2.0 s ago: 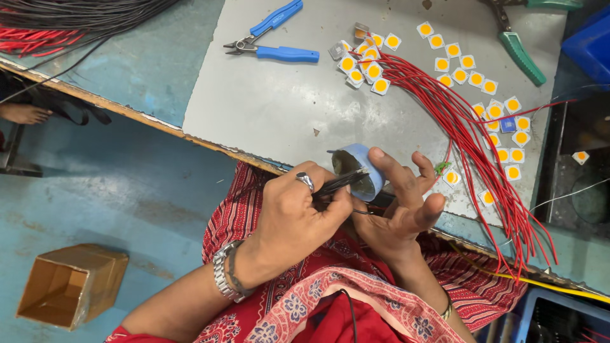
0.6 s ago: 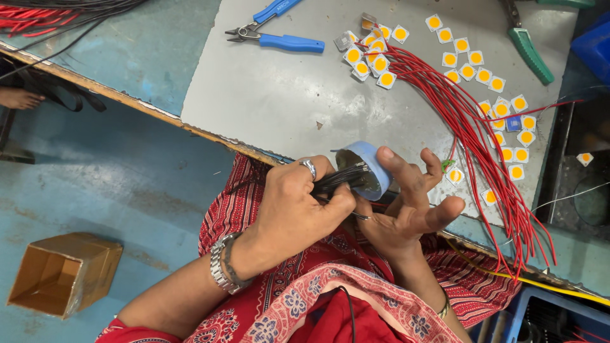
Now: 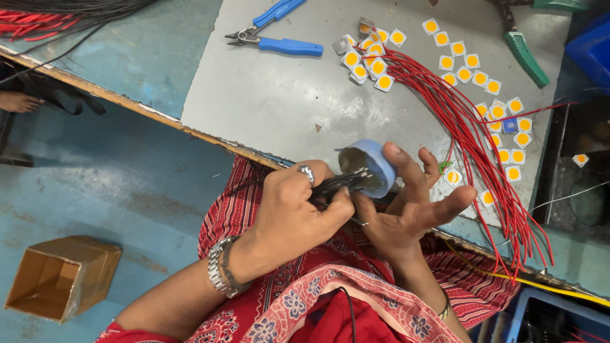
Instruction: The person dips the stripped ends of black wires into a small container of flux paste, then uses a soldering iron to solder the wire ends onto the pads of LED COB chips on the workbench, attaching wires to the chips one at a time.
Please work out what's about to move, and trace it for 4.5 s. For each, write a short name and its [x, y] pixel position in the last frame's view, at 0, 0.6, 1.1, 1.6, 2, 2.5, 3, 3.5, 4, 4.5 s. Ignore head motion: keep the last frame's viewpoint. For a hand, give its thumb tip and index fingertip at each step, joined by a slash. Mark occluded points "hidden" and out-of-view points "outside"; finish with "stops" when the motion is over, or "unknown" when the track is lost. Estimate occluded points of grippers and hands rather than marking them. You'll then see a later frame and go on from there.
small blue flux container: [367, 169] [369, 162] [368, 165] [367, 167] [366, 166] [372, 162] [372, 161] [376, 162] [380, 161] [375, 158]
bundle of black wires: [335, 185] [308, 173] [314, 175] [330, 170] [323, 171] [304, 155] [326, 151] [346, 150] [345, 147] [327, 130]
left hand: [344, 190]/[327, 192] [323, 182]/[302, 192] [331, 183]/[325, 178] [344, 179]/[337, 163] [336, 178]/[330, 163] [329, 165]/[313, 145] [348, 159]/[335, 141] [365, 158]/[353, 138] [366, 154]/[351, 135] [344, 141]/[336, 127]
right hand: [353, 185]/[460, 188] [354, 183]/[465, 179] [352, 185]/[461, 181] [344, 185]/[453, 183] [350, 186]/[455, 182] [356, 183]/[467, 179] [354, 182]/[459, 171] [355, 179]/[463, 171] [359, 178]/[470, 173] [360, 181]/[474, 176]

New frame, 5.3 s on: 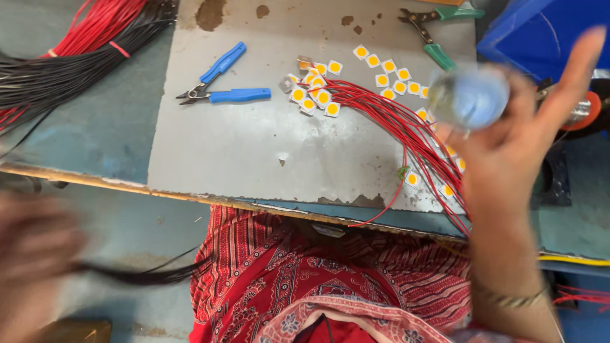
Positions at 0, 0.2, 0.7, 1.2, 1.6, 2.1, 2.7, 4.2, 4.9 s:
small blue flux container: [469, 98] [446, 41] [444, 30] stops
bundle of black wires: [133, 275] [146, 234] [170, 154] [167, 140] [176, 123] [178, 114] [187, 120] [195, 108] [238, 148]
bunch of red wires with LED chips: [396, 118] [396, 118] [354, 86] [370, 129] [401, 131] [403, 136] [393, 138] stops
left hand: [48, 177]/[73, 193] [67, 153]/[75, 165] [248, 155]/[239, 152] [257, 136]/[240, 138] [261, 134]/[258, 125] [266, 135]/[264, 123] [269, 141]/[274, 126] [271, 154]/[279, 139] [254, 160]/[257, 154]
right hand: [429, 136]/[575, 63] [422, 64]/outside [341, 93]/[348, 53] [367, 140]/[355, 109] [312, 114]/[310, 102] [314, 126]/[307, 120] [305, 140]/[308, 92] [372, 146]/[381, 131] outside

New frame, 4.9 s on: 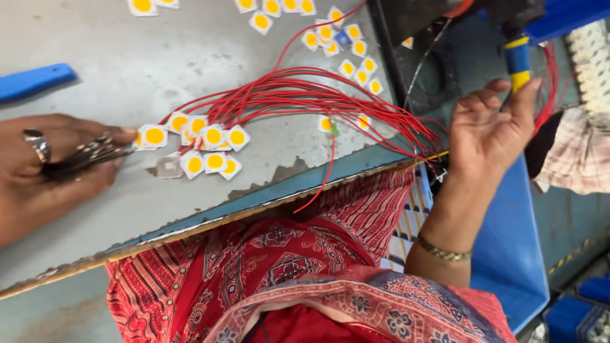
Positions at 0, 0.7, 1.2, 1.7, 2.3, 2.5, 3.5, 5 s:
bundle of black wires: [81, 160] outside outside outside outside outside outside outside
yellow and blue soldering iron: [517, 55] [429, 68] [323, 84] [287, 84] [281, 85] [314, 68] [296, 72] [219, 55]
left hand: [120, 166]/[120, 157] [127, 160]/[124, 131] [142, 139]/[145, 113] [147, 139]/[135, 121] [147, 139]/[134, 119] [147, 139]/[139, 118] [148, 141]/[139, 119] [142, 151]/[141, 121]

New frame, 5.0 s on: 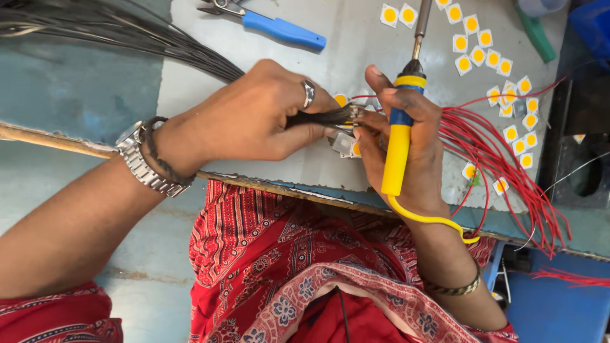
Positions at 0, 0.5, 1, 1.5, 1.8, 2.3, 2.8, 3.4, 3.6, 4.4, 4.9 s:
bundle of black wires: [219, 67] [226, 69] [226, 67] [228, 66] [235, 65] [240, 64] [240, 66] [241, 63] stops
yellow and blue soldering iron: [410, 86] [403, 88] [427, 93] [467, 113] [553, 169] [479, 149] [472, 145] [501, 137] [485, 137] [520, 135] [454, 77]
left hand: [320, 132]/[334, 110] [312, 144]/[324, 119] [309, 140]/[320, 121] [316, 140]/[341, 112] [320, 132]/[337, 112] [324, 128]/[334, 107] [325, 130]/[334, 109] [324, 127]/[332, 106] [324, 128]/[334, 108] [324, 128]/[337, 110] [327, 121]/[340, 103]
right hand: [361, 130]/[391, 99] [357, 130]/[384, 105] [372, 128]/[403, 109] [433, 148]/[456, 131] [556, 173]/[561, 172] [517, 142]/[502, 154] [509, 135]/[490, 149] [543, 131]/[525, 133] [518, 132]/[504, 134] [560, 148]/[541, 147] [420, 116]/[440, 101]

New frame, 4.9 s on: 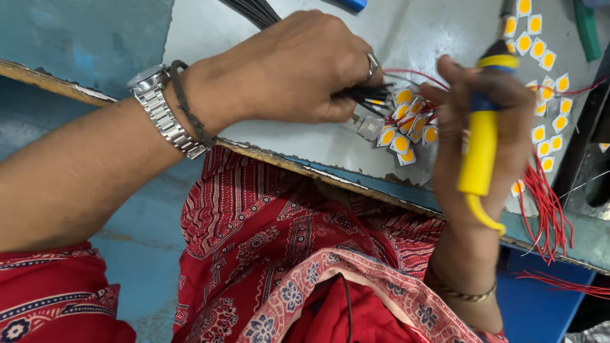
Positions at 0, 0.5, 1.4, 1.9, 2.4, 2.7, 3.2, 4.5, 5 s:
bundle of black wires: [259, 13] [353, 6] [259, 11] [269, 13] [274, 14] [277, 13] stops
yellow and blue soldering iron: [497, 65] [478, 68] [463, 72] [522, 87] [583, 204] [528, 165] [504, 161] [509, 150] outside
LED chip with red lead: hidden [388, 29] [362, 17] stops
left hand: [346, 98]/[363, 79] [369, 25]/[356, 5] [346, 123]/[364, 94] [351, 127]/[378, 96] [352, 123]/[372, 97] [353, 122]/[354, 98] [355, 120]/[354, 96] [356, 124]/[367, 97] [356, 123]/[366, 97]
right hand: [450, 104]/[476, 90] [422, 106]/[454, 91] [418, 113]/[442, 97] [460, 126]/[493, 96] outside/[607, 216] outside/[583, 172] outside/[560, 161] outside/[553, 164] outside/[588, 167]

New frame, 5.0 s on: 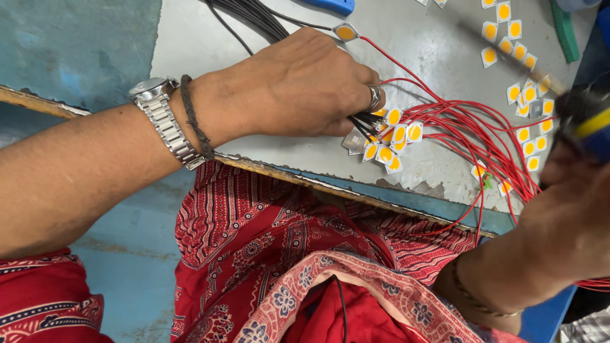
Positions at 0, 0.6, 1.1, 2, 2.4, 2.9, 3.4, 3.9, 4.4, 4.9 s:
bundle of black wires: [267, 25] outside [228, 13] [217, 42] [210, 31] [218, 79] [207, 36] [220, 36] [222, 32] [227, 32]
bunch of red wires with LED chips: [461, 120] [494, 139] [488, 140] [480, 138] stops
yellow and blue soldering iron: [591, 122] [471, 56] [455, 89] [436, 92] [421, 92] [418, 89] [409, 94] [416, 102] [424, 100] [562, 165]
LED chip with red lead: hidden [355, 76] [356, 71] [359, 60] [351, 68] stops
left hand: [346, 130]/[355, 104] [345, 66]/[352, 34] unknown
right hand: outside/[572, 166] [410, 111]/[443, 80] [375, 134]/[426, 112] [371, 128]/[412, 107] [371, 127]/[395, 108] [378, 127]/[389, 110] [377, 132]/[387, 119] [381, 130]/[389, 121] [395, 132]/[406, 118] [591, 207]/[568, 188]

